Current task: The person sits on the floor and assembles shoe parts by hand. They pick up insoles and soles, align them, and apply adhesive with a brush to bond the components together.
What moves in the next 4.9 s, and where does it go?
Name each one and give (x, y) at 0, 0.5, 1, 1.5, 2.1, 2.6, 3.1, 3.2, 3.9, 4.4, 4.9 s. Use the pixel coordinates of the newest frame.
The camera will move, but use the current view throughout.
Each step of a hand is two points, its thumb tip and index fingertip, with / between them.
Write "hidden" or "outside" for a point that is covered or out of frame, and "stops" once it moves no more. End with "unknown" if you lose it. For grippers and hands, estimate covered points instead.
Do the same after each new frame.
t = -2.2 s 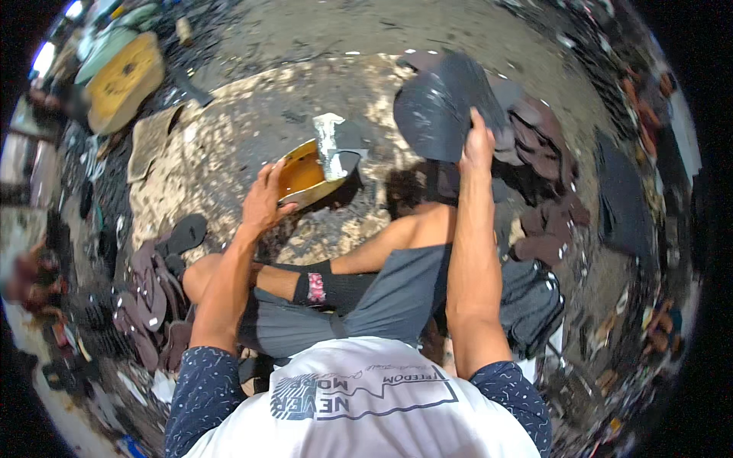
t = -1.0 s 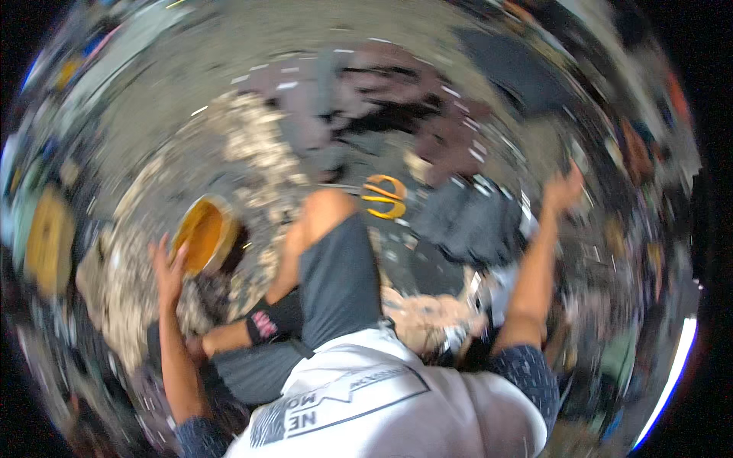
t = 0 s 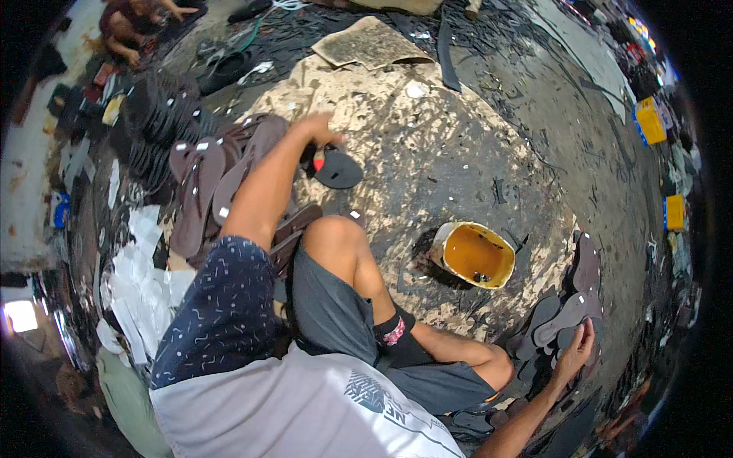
yellow glue tub: (474, 255) (474, 255) (461, 260) (470, 272) stops
red-tipped wooden brush: (317, 160) (472, 243) (494, 258) (549, 320) (497, 260) (587, 336) (487, 314) (497, 305) (514, 322) (430, 322) (452, 336)
brown flip-flop with dark sole: hidden hidden hidden (185, 187) (355, 284) (420, 339) (447, 368) (452, 375) (422, 316) (467, 316) (486, 288)
left hand: (336, 132)/(327, 110) (461, 228)/(467, 218) (465, 230)/(460, 226) (207, 170)/(184, 150) (341, 276)/(336, 236) (391, 264)/(413, 261) (399, 285)/(450, 275) (392, 282)/(453, 278) (363, 254)/(422, 271) (419, 229)/(469, 251) (455, 220)/(484, 248)
right hand: (585, 330)/(589, 321) (473, 259)/(488, 228) (499, 278)/(492, 272) (532, 311)/(532, 302) (485, 268)/(497, 258) (566, 323)/(567, 311) (455, 315)/(481, 305) (454, 315)/(477, 305) (487, 323)/(490, 304) (433, 309)/(443, 295) (436, 342)/(448, 327)

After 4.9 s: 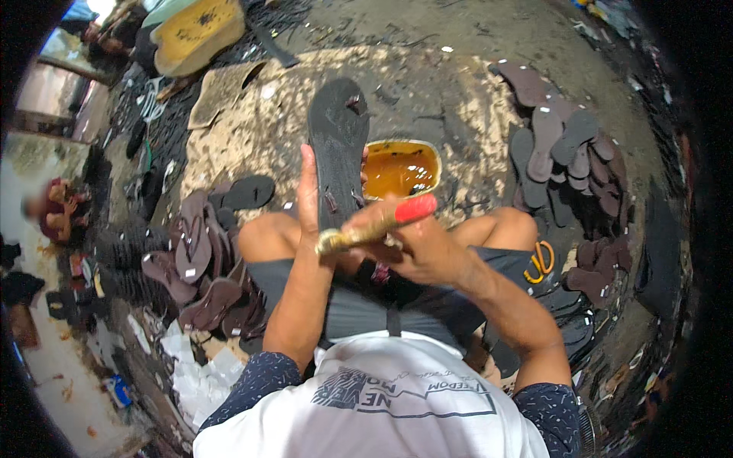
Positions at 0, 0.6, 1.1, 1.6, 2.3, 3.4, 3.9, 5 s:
red-tipped wooden brush: (374, 226) (540, 160) (389, 155) (512, 119) (353, 138) (338, 147) (533, 182) (431, 147)
brown flip-flop with dark sole: (340, 160) (422, 44) stops
brown flip-flop with dark sole: hidden hidden (196, 229) (272, 244) (327, 241) (314, 179) (364, 53) (351, 38)
left hand: (306, 145)/(354, 140) (260, 112)/(273, 114) (164, 253)/(159, 243) (274, 271)/(251, 235) (275, 226)/(318, 198) (251, 150)/(316, 129) (335, 58)/(361, 77) (279, 260)/(241, 230)
right hand: (366, 242)/(359, 220) (510, 165)/(509, 159) (397, 169)/(403, 157) (493, 133)/(496, 120) (314, 175)/(317, 148) (326, 193)/(313, 174) (499, 189)/(512, 167) (436, 162)/(436, 147)

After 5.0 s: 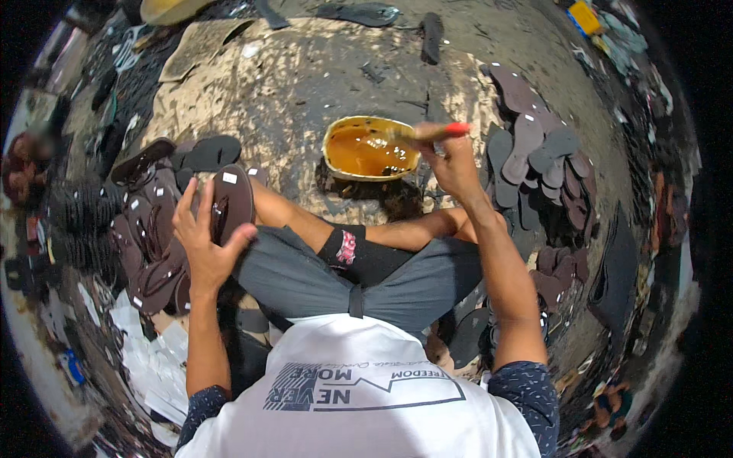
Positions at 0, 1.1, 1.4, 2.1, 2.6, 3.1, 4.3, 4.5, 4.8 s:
red-tipped wooden brush: (424, 134) (441, 133) (376, 181) (400, 202) (521, 171) (437, 126) (365, 126) (343, 192) (410, 129)
brown flip-flop with dark sole: (230, 206) (318, 254) (293, 156) (339, 131) (406, 41) stops
brown flip-flop with dark sole: (143, 160) (143, 160) (143, 160) (143, 160) (143, 160) (150, 116) (310, 232) (302, 226) (317, 264)
left hand: (244, 225)/(208, 185) (264, 251)/(323, 235) (250, 159)/(303, 137) (321, 104)/(360, 108) (229, 69)/(226, 57) (148, 115)/(133, 122) (238, 202)/(286, 168) (233, 186)/(280, 153) (260, 236)/(319, 217)
right hand: (425, 150)/(428, 136) (401, 139)/(404, 124) (334, 196)/(345, 169) (368, 227)/(367, 199) (502, 180)/(507, 173) (417, 133)/(422, 125) (332, 161)/(332, 134) (315, 207)/(319, 183) (377, 146)/(385, 127)

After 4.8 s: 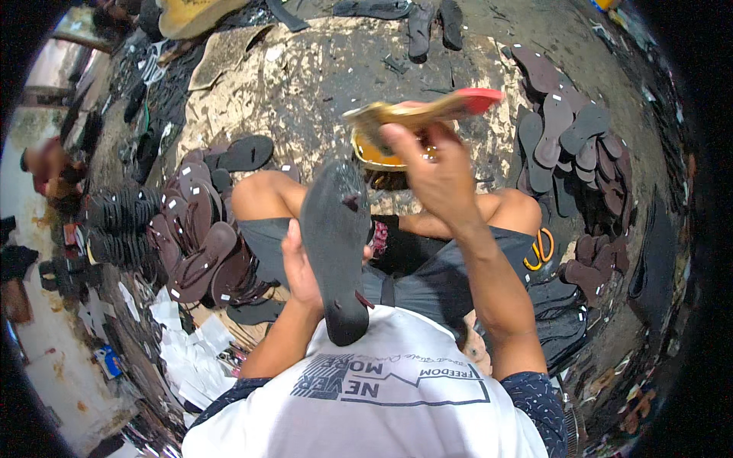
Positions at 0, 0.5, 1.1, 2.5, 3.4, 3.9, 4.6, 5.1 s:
red-tipped wooden brush: (421, 112) (390, 144) (376, 204) (403, 124) (373, 106) (380, 127) (377, 193) (498, 194)
brown flip-flop with dark sole: (338, 250) (326, 158) (333, 141) (489, 46) stops
brown flip-flop with dark sole: hidden hidden hidden (169, 164) (327, 213) (335, 221) (294, 139) (411, 121)
left hand: (286, 226)/(344, 206) (270, 131)/(332, 118) (290, 115)/(350, 107) (173, 192)/(162, 174) (275, 194)/(322, 168) (278, 199)/(338, 174) (257, 145)/(314, 126) (394, 82)/(428, 93)
right hand: (390, 132)/(399, 113) (356, 188)/(358, 161) (357, 210)/(351, 183) (404, 136)/(413, 128) (341, 149)/(341, 123) (352, 167)/(355, 144) (344, 215)/(343, 192) (461, 210)/(462, 187)

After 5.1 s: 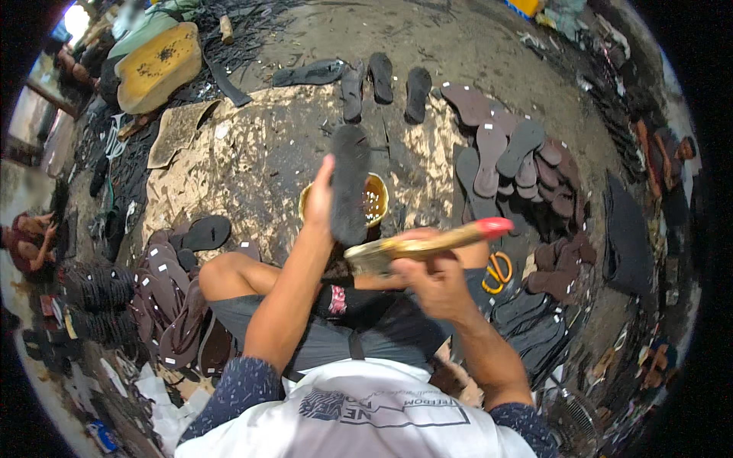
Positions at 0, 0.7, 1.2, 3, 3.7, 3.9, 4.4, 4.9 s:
red-tipped wooden brush: (426, 245) (393, 174) (383, 164) (392, 161) (321, 264) (303, 197) (424, 213) (422, 167)
brown flip-flop with dark sole: (348, 185) (390, 104) stops
brown flip-flop with dark sole: hidden (166, 272) (228, 287) (276, 305) (256, 211) (292, 219) (317, 98) (317, 98)
left hand: (326, 154)/(359, 158) (182, 286)/(173, 289) (237, 302)/(208, 272) (240, 310)/(282, 292) (224, 205)/(268, 188) (249, 203)/(282, 189) (268, 105)/(280, 113) (163, 302)/(148, 303)
right hand: (394, 267)/(393, 246) (376, 190)/(376, 182) (374, 190)/(373, 176) (368, 187)/(368, 173) (300, 280)/(293, 259) (296, 242)/(289, 215) (385, 237)/(388, 211) (402, 182)/(399, 174)

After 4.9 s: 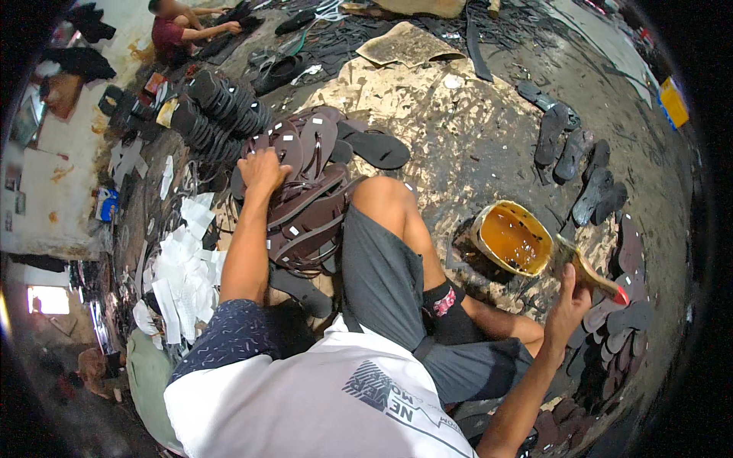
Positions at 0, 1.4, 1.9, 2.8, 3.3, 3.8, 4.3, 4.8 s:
red-tipped wooden brush: (589, 273) (497, 259) (571, 254) (488, 259) (588, 333) (584, 266) (515, 225) (604, 266)
brown flip-flop with dark sole: (262, 156) (429, 255) (408, 301) (466, 207) (549, 131) (578, 183) stops
brown flip-flop with dark sole: hidden hidden hidden hidden hidden (261, 148) (297, 152) (391, 225)
left hand: (288, 168)/(271, 155) (421, 212)/(474, 219) (392, 265)/(438, 281) (471, 185)/(507, 208) (543, 147)/(547, 156) (246, 131)/(229, 150) (296, 143)/(298, 131) (389, 205)/(400, 202)
right hand: (571, 270)/(570, 260) (467, 259)/(482, 246) (548, 248)/(548, 238) (469, 270)/(479, 249) (563, 323)/(574, 313) (561, 266)/(560, 261) (513, 240)/(522, 239) (586, 255)/(581, 250)

